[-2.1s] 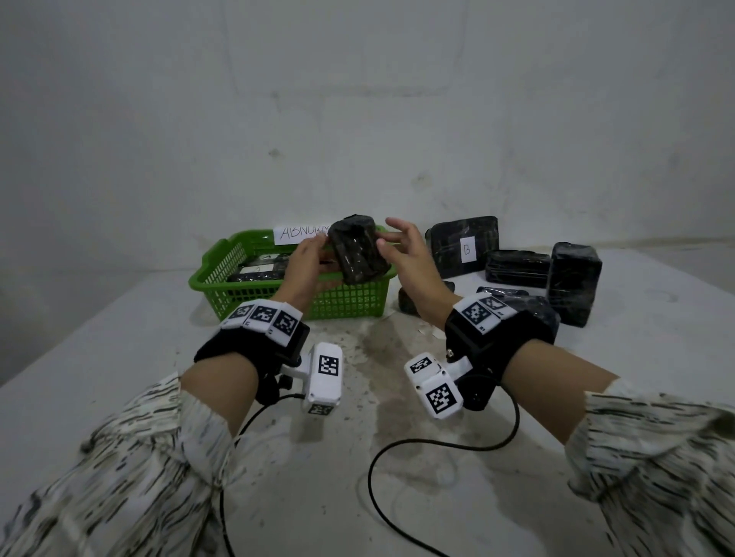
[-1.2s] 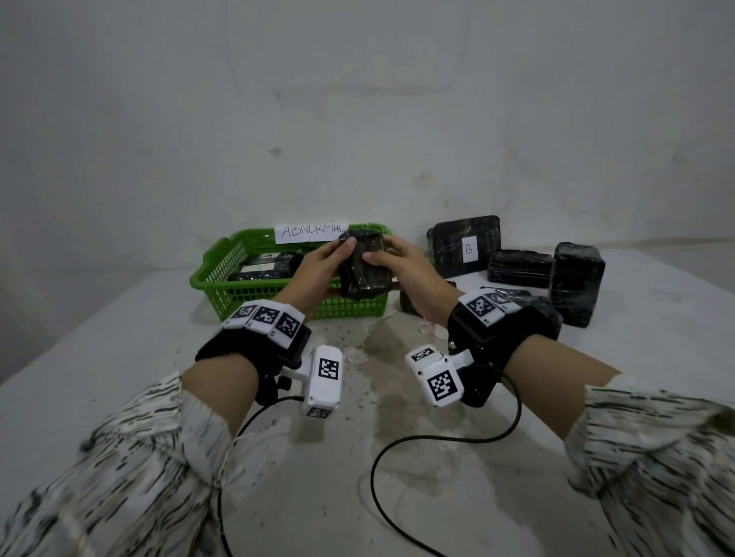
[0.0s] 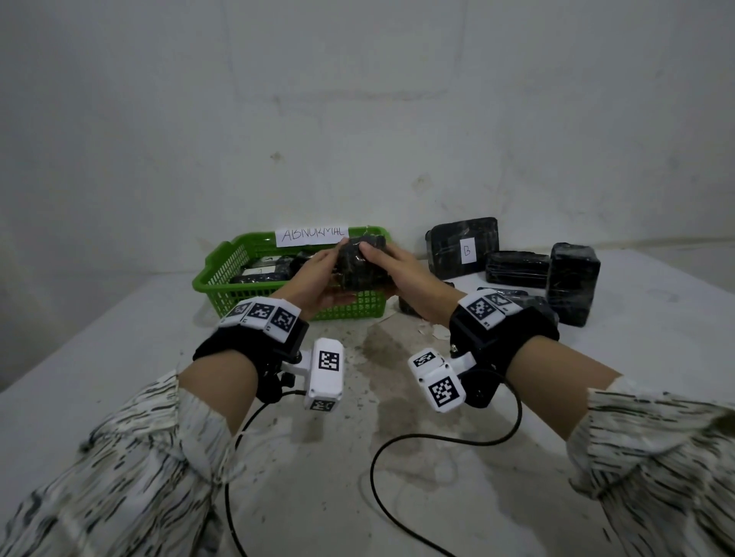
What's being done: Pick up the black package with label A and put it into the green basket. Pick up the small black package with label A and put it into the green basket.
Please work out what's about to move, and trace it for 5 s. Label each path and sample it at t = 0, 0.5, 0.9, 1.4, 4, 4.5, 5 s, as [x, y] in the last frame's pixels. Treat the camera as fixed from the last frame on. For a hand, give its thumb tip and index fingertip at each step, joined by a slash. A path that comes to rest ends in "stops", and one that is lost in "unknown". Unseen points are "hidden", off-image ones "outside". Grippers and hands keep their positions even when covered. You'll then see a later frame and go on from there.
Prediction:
small black package with label A: [500, 296] [500, 296] [500, 296] [500, 296] [500, 296] [485, 279] [469, 260]
left hand: [348, 237]/[358, 252] [350, 243]/[368, 263] [362, 251]/[356, 255] [358, 248]/[360, 253] unknown
right hand: [359, 249]/[353, 249] [361, 262]/[362, 257] [395, 222]/[381, 270] [361, 275]/[361, 274] unknown

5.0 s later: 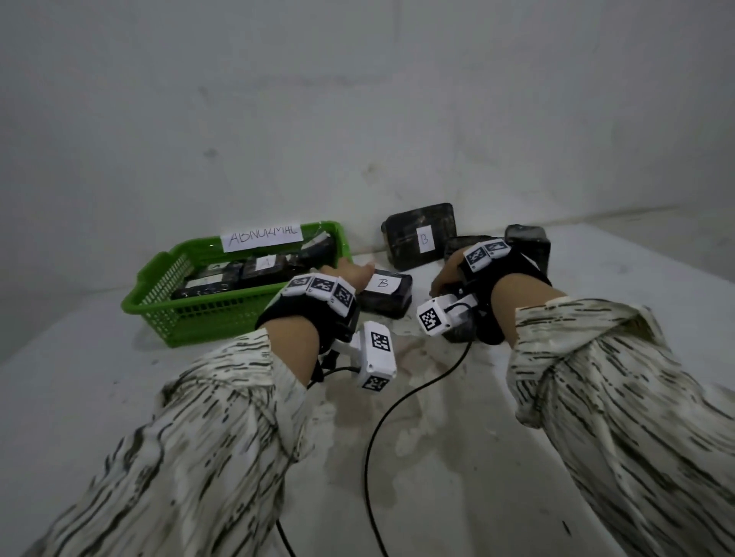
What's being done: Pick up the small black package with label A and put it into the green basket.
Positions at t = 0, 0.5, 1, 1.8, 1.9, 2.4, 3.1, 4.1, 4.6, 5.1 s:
small black package with label A: [424, 253] [402, 232] [337, 225] [326, 249] [327, 249] [317, 246] [312, 237] [313, 254] [315, 246] [313, 244]
left hand: [370, 264]/[339, 262] [359, 236]/[348, 247] [327, 201]/[334, 225] [306, 223]/[305, 224] [308, 228]/[306, 225] [298, 233]/[299, 220] [285, 232]/[290, 225] [298, 229]/[305, 238] [302, 242]/[305, 235] [300, 252]/[282, 236]
right hand: [437, 291]/[450, 280] [388, 230]/[395, 227] [337, 208]/[330, 219] [313, 230]/[305, 248] [311, 230]/[302, 248] [303, 245]/[296, 245] [328, 214]/[312, 226] [306, 232]/[306, 246] [308, 248]/[310, 244] [302, 269]/[311, 246]

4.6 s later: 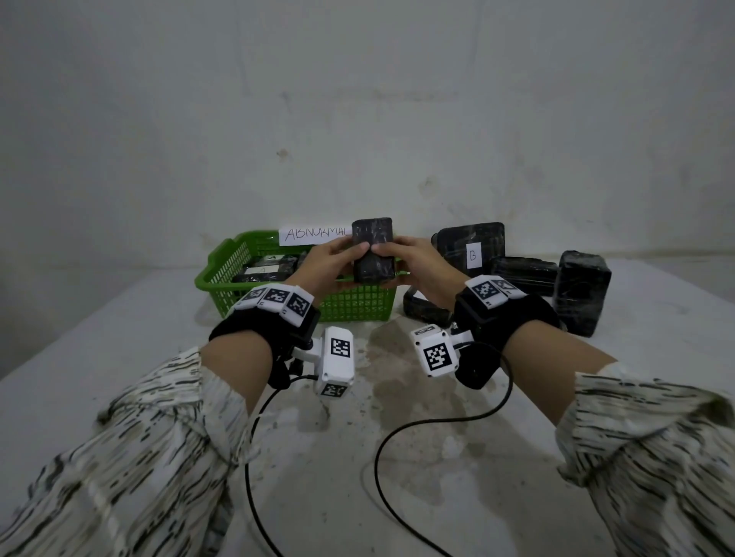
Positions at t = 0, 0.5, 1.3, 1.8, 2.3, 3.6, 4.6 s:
small black package with label A: [373, 249] [372, 247] [378, 259] [374, 252] [365, 251] [369, 253] [359, 253]
left hand: [368, 243]/[368, 237] [364, 252]/[346, 235] [373, 239]/[380, 239] [363, 239]/[371, 239] [351, 243]/[346, 235] [360, 238]/[355, 223] [333, 237]/[344, 247]
right hand: [372, 249]/[371, 246] [364, 268]/[372, 248] [380, 228]/[378, 236] [369, 244]/[363, 239] [364, 269]/[376, 223] [361, 241]/[367, 227] [356, 255]/[351, 237]

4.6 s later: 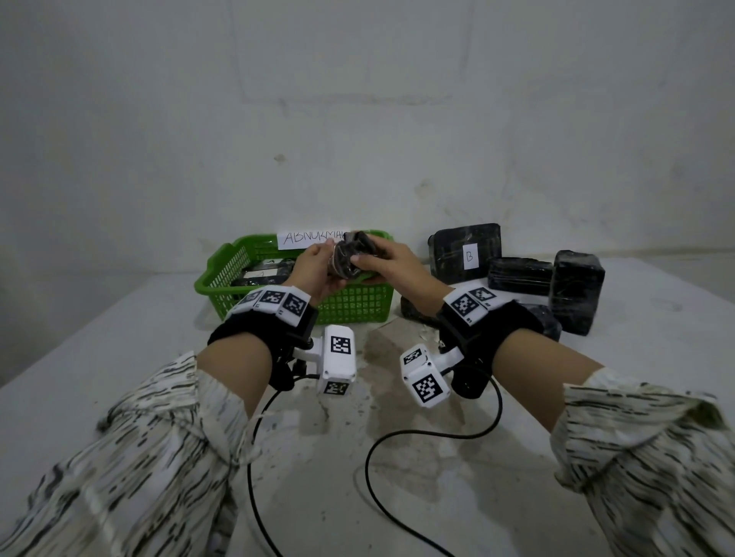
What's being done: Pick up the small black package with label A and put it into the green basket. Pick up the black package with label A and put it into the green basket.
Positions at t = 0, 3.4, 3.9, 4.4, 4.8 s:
black package with label A: [543, 319] [543, 319] [543, 319] [530, 307] [439, 232]
right hand: [353, 258]/[348, 240] [371, 237]/[373, 236] unknown

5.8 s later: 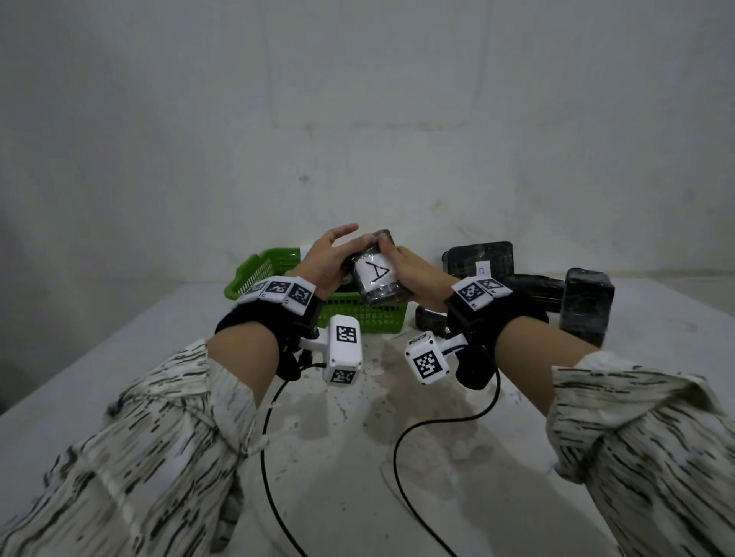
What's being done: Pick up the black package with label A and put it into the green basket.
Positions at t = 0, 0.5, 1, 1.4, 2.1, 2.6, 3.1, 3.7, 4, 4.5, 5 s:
black package with label A: [374, 270] [380, 261] [381, 261] [381, 255] [382, 256] [389, 256] [395, 251] [396, 253] [399, 265] [396, 256] [384, 261]
left hand: [368, 240]/[360, 227] [371, 250]/[370, 228] [370, 252]/[366, 229] [371, 250]/[358, 232] [381, 233]/[393, 247] [382, 248]/[385, 244] [384, 252]/[385, 240] [372, 257]/[377, 222] [388, 230]/[401, 231] [395, 238]/[387, 223] [379, 249]/[381, 229]
right hand: [372, 229]/[371, 258] [378, 243]/[373, 256] [371, 266]/[376, 259] [380, 268]/[383, 252] [388, 225]/[382, 244] [390, 239]/[392, 248] [390, 260]/[401, 245] [407, 231]/[407, 242] [402, 235]/[415, 248] [399, 240]/[402, 239] [385, 269]/[380, 243]

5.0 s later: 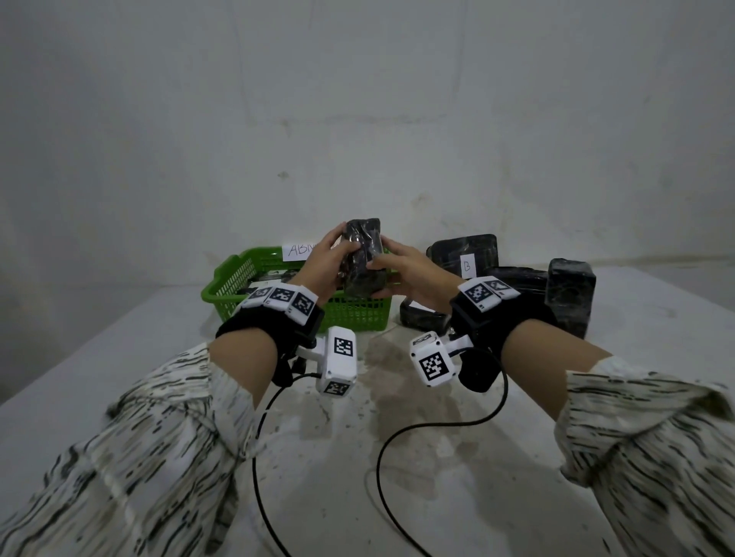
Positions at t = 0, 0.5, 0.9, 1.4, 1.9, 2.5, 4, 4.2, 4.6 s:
black package with label A: [363, 257] [364, 252] [377, 260] [376, 260] [363, 248] [353, 250] [373, 257] [384, 254] [388, 264]
left hand: [358, 245]/[361, 225] [334, 232]/[351, 238] [362, 236]/[370, 234] [365, 251]/[374, 230] [359, 250]/[354, 230] [345, 243]/[336, 224] [369, 261]/[352, 223] [367, 242]/[366, 215] [374, 242]/[378, 226]
right hand: [365, 265]/[360, 239] [393, 228]/[384, 223] [367, 231]/[379, 231] [371, 224]/[373, 235] [363, 257]/[361, 246] [363, 254]/[370, 224] [381, 232]/[380, 244] [386, 275]/[390, 237] [413, 284]/[382, 246]

